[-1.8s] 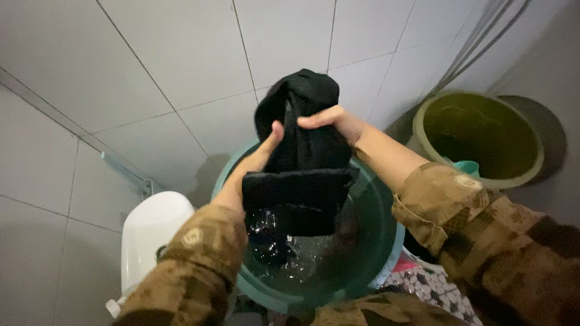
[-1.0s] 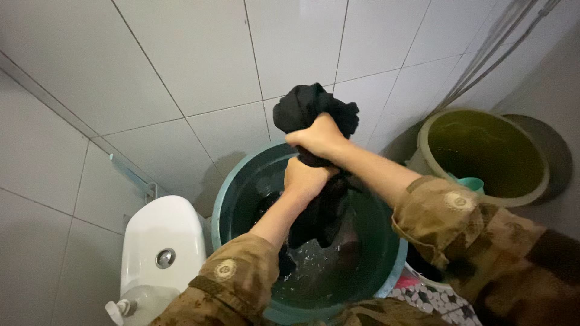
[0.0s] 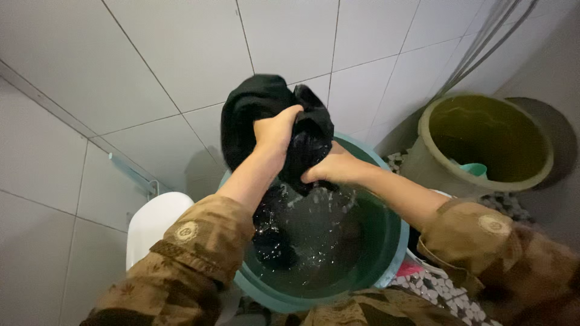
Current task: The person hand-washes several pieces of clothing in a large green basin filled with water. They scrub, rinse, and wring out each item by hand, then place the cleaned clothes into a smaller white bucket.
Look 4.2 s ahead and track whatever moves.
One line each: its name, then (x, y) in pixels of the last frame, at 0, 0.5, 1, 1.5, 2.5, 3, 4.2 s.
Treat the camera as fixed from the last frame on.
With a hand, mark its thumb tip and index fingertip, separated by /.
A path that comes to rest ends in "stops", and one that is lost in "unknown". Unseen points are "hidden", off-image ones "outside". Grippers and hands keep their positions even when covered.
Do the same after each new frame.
large black garment: (279, 131) (278, 131) (292, 127) (283, 117) (309, 136) (466, 221) (455, 253)
left hand: (298, 105)/(294, 112) (295, 111)/(280, 120) (271, 90)/(279, 98) (292, 101)/(295, 105) (326, 137)/(319, 136) (473, 251)/(454, 212) (461, 257)/(450, 235)
right hand: (304, 179)/(303, 160) (301, 176)/(311, 159) (370, 105)/(321, 137) (291, 183)/(285, 164) (326, 203)/(324, 174) (534, 222)/(508, 231) (490, 275)/(486, 277)

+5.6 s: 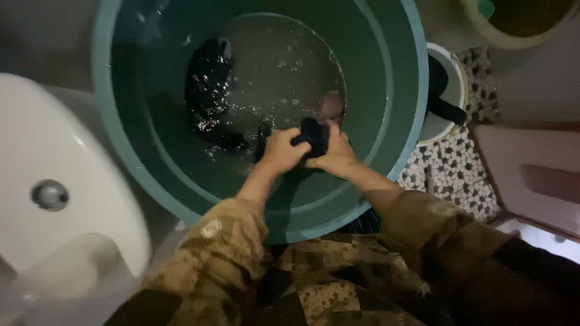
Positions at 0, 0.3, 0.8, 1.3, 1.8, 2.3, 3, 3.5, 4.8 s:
small navy garment with light trim: (310, 138) (306, 139) (308, 118) (315, 137) (339, 150) (361, 72) (299, 144) (312, 123) (295, 144)
left hand: (306, 146)/(301, 137) (307, 136)/(299, 127) (293, 131)/(275, 77) (294, 157)/(279, 133) (311, 128)/(322, 90) (286, 96)/(277, 50) (207, 61)/(267, 67) outside/(282, 48) (309, 15)/(298, 74)
right hand: (309, 163)/(328, 125) (310, 153)/(307, 131) (315, 141)/(305, 121) (346, 138)/(339, 114) (322, 148)/(323, 103) (444, 35)/(413, 20) (323, 163)/(325, 76) (298, 151)/(307, 130) (290, 170)/(297, 151)

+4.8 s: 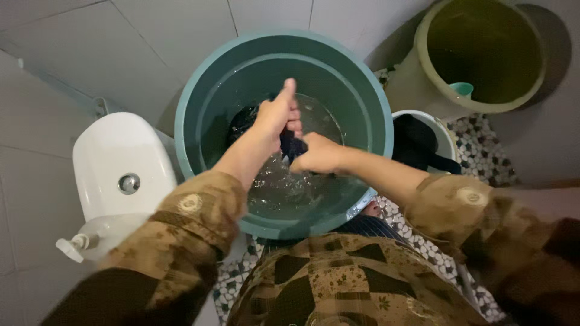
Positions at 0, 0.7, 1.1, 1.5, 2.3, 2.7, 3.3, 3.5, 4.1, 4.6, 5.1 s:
small navy garment with light trim: (290, 142) (301, 137) (308, 121) (309, 136) (312, 143) (301, 118) (292, 124) (292, 127) (297, 134) (366, 143) (416, 155)
left hand: (291, 80)/(290, 108) (264, 101)/(265, 110) (263, 88)/(271, 87) (275, 137)/(278, 107) (279, 118)/(278, 114) (283, 135)/(278, 130) (302, 156)/(277, 150) (295, 166)/(279, 153) (311, 166)/(280, 163) (343, 163)/(333, 129) (336, 202)/(323, 192)
right hand: (294, 169)/(299, 159) (310, 114)/(299, 145) (340, 109)/(317, 128) (325, 127)/(296, 149) (309, 131)/(295, 153) (316, 135)/(311, 124) (302, 109)/(303, 102) (301, 111)/(303, 105) (297, 115)/(300, 110) (364, 159)/(383, 144) (409, 160)/(446, 142)

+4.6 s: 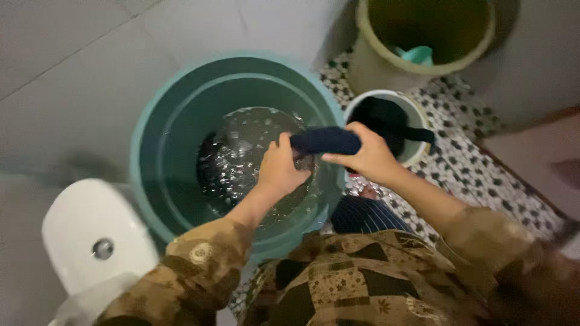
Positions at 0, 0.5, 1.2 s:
small navy garment with light trim: (324, 141) (379, 137) (379, 137)
left hand: (309, 168)/(288, 136) (317, 203)/(302, 195) (315, 183)/(291, 171)
right hand: (326, 160)/(341, 138) (373, 144)/(404, 116) (376, 179)/(387, 160)

